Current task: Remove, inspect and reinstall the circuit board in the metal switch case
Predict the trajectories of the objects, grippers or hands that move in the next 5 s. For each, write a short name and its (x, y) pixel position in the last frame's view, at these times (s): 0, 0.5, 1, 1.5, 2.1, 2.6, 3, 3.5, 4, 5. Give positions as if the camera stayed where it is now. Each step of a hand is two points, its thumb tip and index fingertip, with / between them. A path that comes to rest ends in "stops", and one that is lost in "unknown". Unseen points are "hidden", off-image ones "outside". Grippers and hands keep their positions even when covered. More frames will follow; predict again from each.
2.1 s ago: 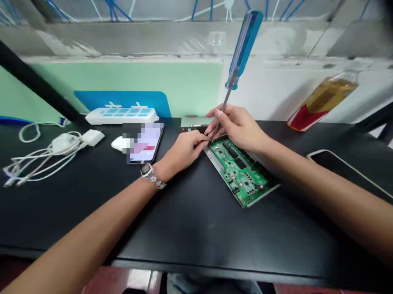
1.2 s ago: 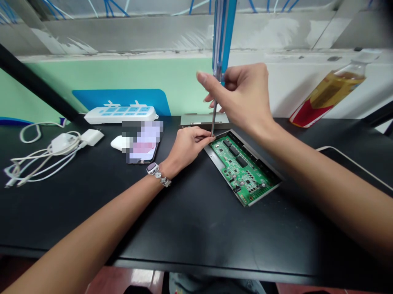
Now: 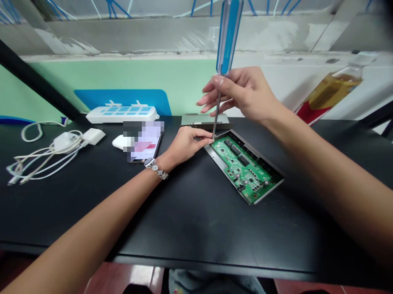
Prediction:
blue-handled screwdriver: (223, 70) (222, 69) (220, 76) (217, 76) (222, 77) (220, 76) (227, 76) (216, 78) (226, 74) (217, 75)
left hand: (214, 141)/(216, 138) (214, 141)/(216, 138) (214, 142)/(216, 139) (214, 141)/(216, 140) (214, 141)/(216, 142) (214, 141)/(215, 140) (214, 141)/(215, 140) (219, 139)/(218, 137) (221, 137)/(215, 138) (222, 137)/(219, 135)
right hand: (207, 71)/(205, 95) (209, 78)/(206, 91) (207, 107)/(216, 115) (205, 113)/(212, 121) (204, 125)/(213, 131) (204, 122)/(218, 125) (211, 119)/(218, 129) (209, 123)/(209, 130) (211, 121)/(217, 123) (210, 123)/(209, 127)

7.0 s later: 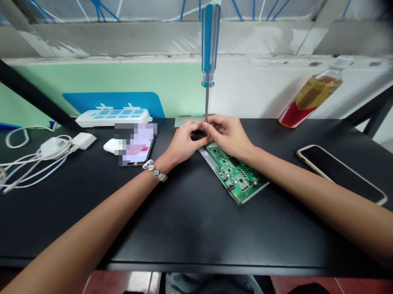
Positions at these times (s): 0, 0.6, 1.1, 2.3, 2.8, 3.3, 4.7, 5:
blue-handled screwdriver: (208, 78) (205, 79) (233, 67) (264, 93) (266, 91) (278, 76) (238, 134) (238, 134)
green circuit board: (233, 170) (233, 170) (233, 170) (233, 170) (233, 170) (233, 170) (228, 164) (220, 170)
metal switch case tray: (233, 171) (233, 171) (233, 171) (233, 171) (233, 171) (233, 171) (230, 165) (223, 171)
small screw: hidden hidden (203, 143) (193, 127) (178, 140) hidden hidden hidden
left hand: (212, 138)/(210, 136) (210, 136)/(206, 139) (205, 149)/(203, 138) (195, 133)/(194, 132) (180, 141)/(178, 142) (205, 142)/(202, 145) (200, 139)/(200, 145) (201, 137)/(198, 147)
right hand: (202, 126)/(199, 131) (201, 127)/(200, 134) (208, 115)/(211, 128) (210, 110)/(207, 120) (214, 109)/(212, 119) (226, 95)/(223, 111) (222, 156)/(230, 159) (216, 159)/(223, 163)

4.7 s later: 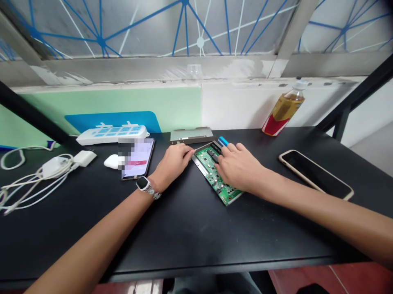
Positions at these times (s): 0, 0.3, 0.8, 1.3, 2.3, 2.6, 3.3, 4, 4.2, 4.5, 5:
green circuit board: (220, 171) (213, 178) (213, 181) (194, 187) (202, 138) (199, 136) (211, 141) (214, 147) (215, 149) (218, 154) (221, 153)
metal switch case tray: (221, 172) (215, 178) (216, 181) (218, 183) (218, 183) (215, 178) stops
left hand: (194, 151)/(195, 156) (195, 149)/(194, 158) (196, 149)/(192, 159) (190, 133)/(188, 141) (191, 137)/(197, 134) (189, 137)/(196, 133) (198, 142)/(206, 137) (197, 144)/(193, 161) (197, 144)/(194, 161) (198, 143)/(196, 162) (196, 143)/(197, 166)
right hand: (215, 165)/(222, 167) (209, 168)/(217, 171) (210, 171)/(218, 175) (191, 171)/(202, 182) (221, 204)/(214, 165) (216, 198)/(208, 168) (230, 156)/(227, 148) (227, 154)/(228, 163) (228, 152)/(227, 163) (233, 151)/(232, 166) (241, 147)/(231, 173)

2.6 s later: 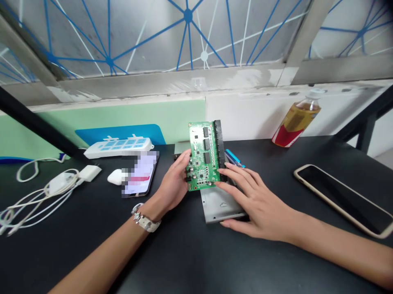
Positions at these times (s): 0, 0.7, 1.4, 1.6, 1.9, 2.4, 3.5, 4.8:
green circuit board: (205, 156) (218, 162) (221, 169) (222, 171) (225, 177) (228, 176) (226, 181) (222, 180)
left hand: (195, 155)/(202, 148) (204, 161)/(213, 153) (202, 163)/(198, 180) (203, 162)/(199, 181) (204, 162)/(202, 182) (202, 162)/(203, 187) (212, 166)/(208, 183) (205, 163)/(203, 183)
right hand: (224, 223)/(215, 187) (240, 176)/(236, 165) (237, 174)/(237, 182) (238, 172)/(237, 182) (243, 170)/(243, 186) (252, 166)/(241, 195) (247, 184)/(248, 189) (240, 177)/(244, 189)

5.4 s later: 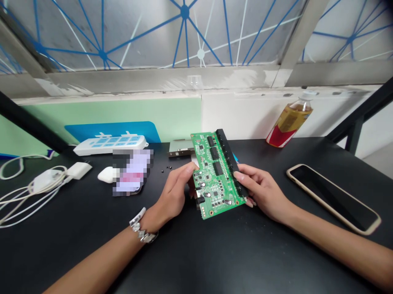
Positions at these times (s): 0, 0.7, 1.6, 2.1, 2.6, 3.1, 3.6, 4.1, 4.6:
green circuit board: (217, 174) (236, 198) (213, 165) (214, 167) (220, 175) (224, 180) (223, 181) (217, 178) (228, 186)
left hand: (196, 163)/(197, 184) (204, 187)/(219, 183) (210, 167)/(210, 170) (189, 155)/(197, 168) (194, 166)/(207, 174) (205, 181)/(216, 178) (210, 179)/(212, 183) (206, 165)/(200, 177) (218, 181)/(214, 187)
right hand: (233, 173)/(233, 180) (248, 170)/(241, 185) (230, 179)/(230, 176) (233, 177)/(230, 177) (229, 174)/(223, 181) (228, 175)/(223, 186) (228, 174)/(224, 184) (231, 178)/(232, 175) (228, 174)/(228, 183)

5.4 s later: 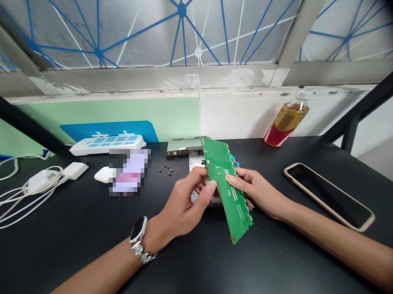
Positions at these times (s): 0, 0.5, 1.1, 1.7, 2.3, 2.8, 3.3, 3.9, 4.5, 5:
green circuit board: (228, 186) (228, 187) (226, 179) (221, 173) (214, 179) (218, 183) (224, 169) (219, 171) (215, 166) (219, 155)
left hand: (215, 186)/(216, 185) (217, 185)/(217, 186) (202, 164)/(201, 180) (197, 157)/(195, 181) (198, 159)/(197, 180) (195, 156)/(206, 171) (201, 163)/(210, 161) (188, 153)/(202, 162) (188, 155)/(193, 152) (184, 150)/(195, 153)
right hand: (223, 178)/(222, 186) (224, 177)/(218, 182) (238, 170)/(230, 168) (242, 166)/(237, 173) (241, 166)/(237, 182) (241, 169)/(241, 182) (245, 164)/(238, 183) (240, 171)/(227, 193) (246, 163)/(231, 200) (247, 170)/(239, 173)

